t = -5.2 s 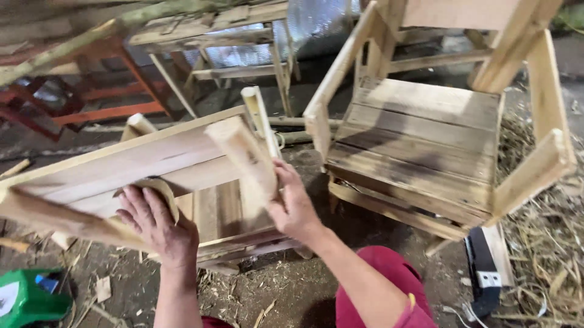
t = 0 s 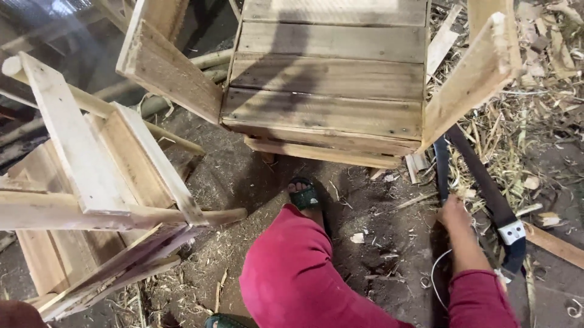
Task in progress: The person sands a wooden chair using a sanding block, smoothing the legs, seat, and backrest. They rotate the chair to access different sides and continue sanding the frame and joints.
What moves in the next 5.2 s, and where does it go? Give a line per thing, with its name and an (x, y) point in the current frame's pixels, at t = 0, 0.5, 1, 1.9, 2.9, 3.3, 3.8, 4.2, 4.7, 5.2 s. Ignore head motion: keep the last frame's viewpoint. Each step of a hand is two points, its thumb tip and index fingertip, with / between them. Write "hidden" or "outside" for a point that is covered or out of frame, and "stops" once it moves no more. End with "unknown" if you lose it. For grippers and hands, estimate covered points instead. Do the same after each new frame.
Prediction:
larger wooden armchair with darker slats: (327, 64) (327, 64) (327, 64) (334, 67) (360, 53) (370, 51) (375, 46) (379, 42) (384, 37) (201, 150)
right hand: (441, 208)/(451, 200) (470, 197)/(467, 181) (447, 147)/(480, 119) (451, 95)/(482, 71) (498, 52)/(484, 71) (474, 71)/(500, 57) unknown

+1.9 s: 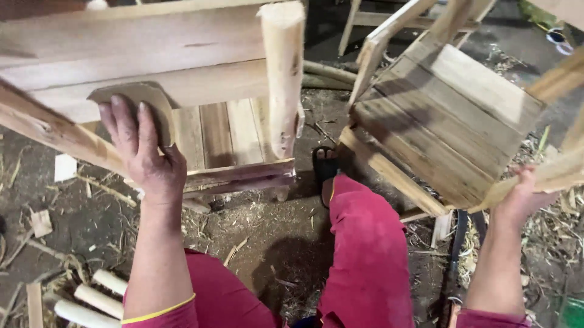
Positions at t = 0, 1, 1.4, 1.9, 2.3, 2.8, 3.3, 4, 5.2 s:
small pale wooden chair with round posts: (187, 114) (206, 114) (214, 112) (200, 125) (205, 108) (205, 108) (205, 108) (243, 95) (210, 102)
larger wooden armchair with darker slats: (447, 118) (464, 119) (473, 120) (479, 119) (483, 117) (490, 116) (363, 123) stops
brown sandpaper piece: (141, 108) (146, 113) (148, 110) (148, 128) (138, 130) (191, 123) (94, 83) (179, 73) (245, 159)
left hand: (152, 127)/(140, 104) (149, 137)/(152, 111) (152, 139)/(152, 107) (150, 145)/(149, 130) (155, 157)/(160, 134) (197, 134)/(199, 117) (147, 135)/(136, 112) (214, 85)/(213, 79) (257, 184)/(269, 160)
right hand: (522, 173)/(551, 166) (566, 159)/(552, 167) (544, 164)/(570, 161) unknown

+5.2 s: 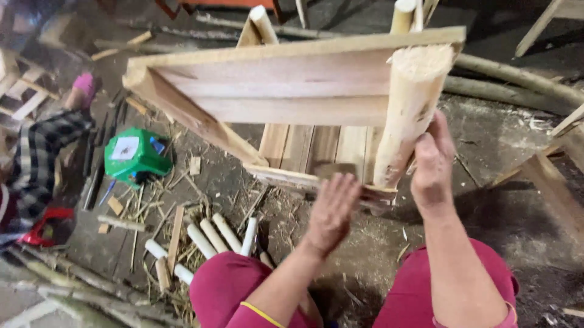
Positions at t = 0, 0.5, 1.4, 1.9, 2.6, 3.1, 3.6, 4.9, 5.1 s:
small pale wooden chair with round posts: (310, 123) (311, 124) (305, 129) (306, 130) (306, 130) (317, 122) (320, 118) (319, 122) (324, 121)
brown sandpaper piece: (336, 173) (327, 186) (346, 190) (269, 212) (311, 197) (338, 195) (380, 191) (387, 157) (214, 47)
left hand: (341, 200)/(359, 183) (328, 204)/(338, 194) (364, 194)/(360, 198) (264, 211)/(267, 205) (316, 201)/(322, 200) (417, 227)/(414, 231) (386, 209)/(388, 227) (379, 186)/(399, 177) (246, 97)/(247, 64)
right hand: (422, 137)/(412, 100) (417, 137)/(413, 110) (409, 141)/(416, 96) (412, 141)/(415, 99) (407, 138)/(418, 99) (405, 141)/(418, 98) (403, 140)/(416, 98) (454, 154)/(429, 102) (454, 158)/(430, 98)

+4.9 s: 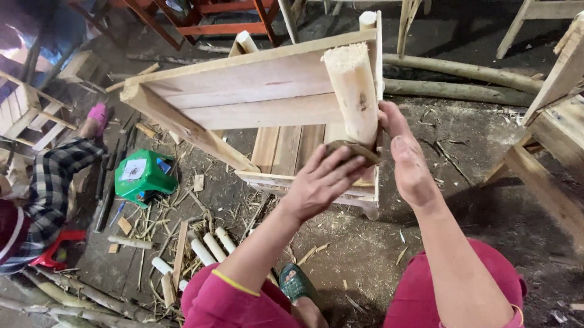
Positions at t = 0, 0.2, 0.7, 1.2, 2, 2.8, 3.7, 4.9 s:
small pale wooden chair with round posts: (287, 123) (290, 121) (284, 128) (276, 131) (275, 131) (289, 130) (280, 126) (274, 129)
brown sandpaper piece: (353, 151) (191, 65) (214, 104) (320, 126) (216, 158) (254, 163) (324, 176) (303, 200)
left hand: (348, 178)/(366, 169) (221, 104)/(219, 77) (232, 126)/(252, 117) (321, 155)/(321, 146) (228, 172)/(223, 163) (253, 165)/(256, 155) (339, 201)/(348, 188) (307, 207)/(319, 208)
right hand: (396, 139)/(377, 99) (393, 142)/(376, 95) (385, 153)/(385, 162) (369, 152)/(369, 113) (359, 153)/(373, 110) (350, 153)/(369, 109) (343, 153)/(352, 111) (355, 145)/(350, 114)

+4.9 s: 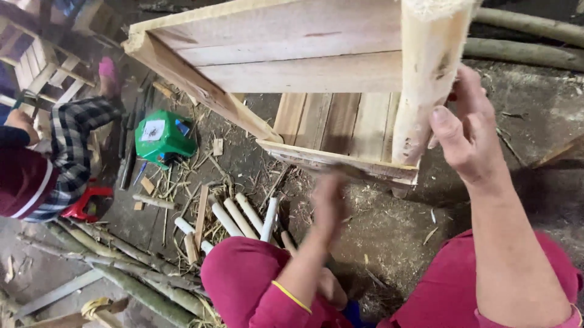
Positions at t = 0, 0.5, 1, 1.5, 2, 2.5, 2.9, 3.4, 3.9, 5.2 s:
small pale wooden chair with round posts: (319, 91) (321, 95) (321, 86) (310, 91) (306, 101) (275, 120) (287, 120) (288, 123) (280, 120) (281, 119)
brown sandpaper piece: (338, 173) (383, 224) (421, 103) outside (535, 120) (366, 95) (320, 150) (396, 42) (408, 86) (386, 140)
left hand: (342, 181)/(356, 184) (369, 222)/(377, 219) (397, 120)/(414, 101) (443, 127)/(420, 98) (346, 167)/(342, 162) (261, 163)/(296, 150) (275, 200)/(309, 163) (269, 203)/(300, 166) (267, 202)/(296, 164) (306, 193)/(296, 200)
right hand: (432, 115)/(424, 73) (404, 229)/(393, 181) (407, 110)/(414, 91) outside (527, 134)/(520, 139) (357, 120)/(358, 128) (330, 184)/(318, 179) (404, 63)/(384, 54) (415, 78)/(419, 60) (392, 156)/(404, 112)

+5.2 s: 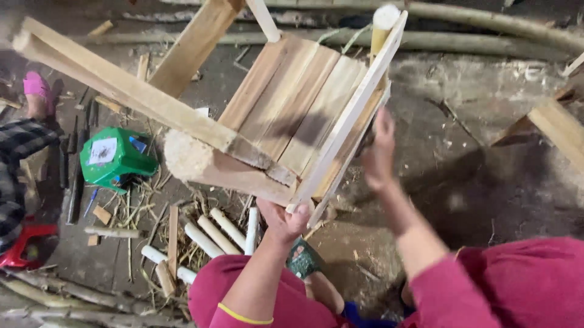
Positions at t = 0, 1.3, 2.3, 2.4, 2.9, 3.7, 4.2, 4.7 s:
small pale wooden chair with round posts: (265, 123) (266, 131) (266, 127) (269, 126) (268, 125) (264, 126) (268, 128) (278, 125)
brown sandpaper piece: (370, 135) (351, 165) (316, 162) (317, 166) (321, 181) (338, 168) (340, 180) (353, 168)
left hand: (303, 201)/(291, 209) (297, 215)/(270, 179) (292, 176)/(311, 198) (299, 202)/(310, 212) (304, 191)/(316, 199) (298, 202)/(282, 175) (301, 208)/(267, 195) (311, 201)/(281, 178)
right hand: (377, 150)/(384, 106) (354, 180)/(357, 142) (319, 172)/(311, 137) (344, 178)/(323, 149) (321, 170)/(312, 163) (345, 157)/(339, 175) (330, 187)/(332, 180) (344, 186)/(351, 171)

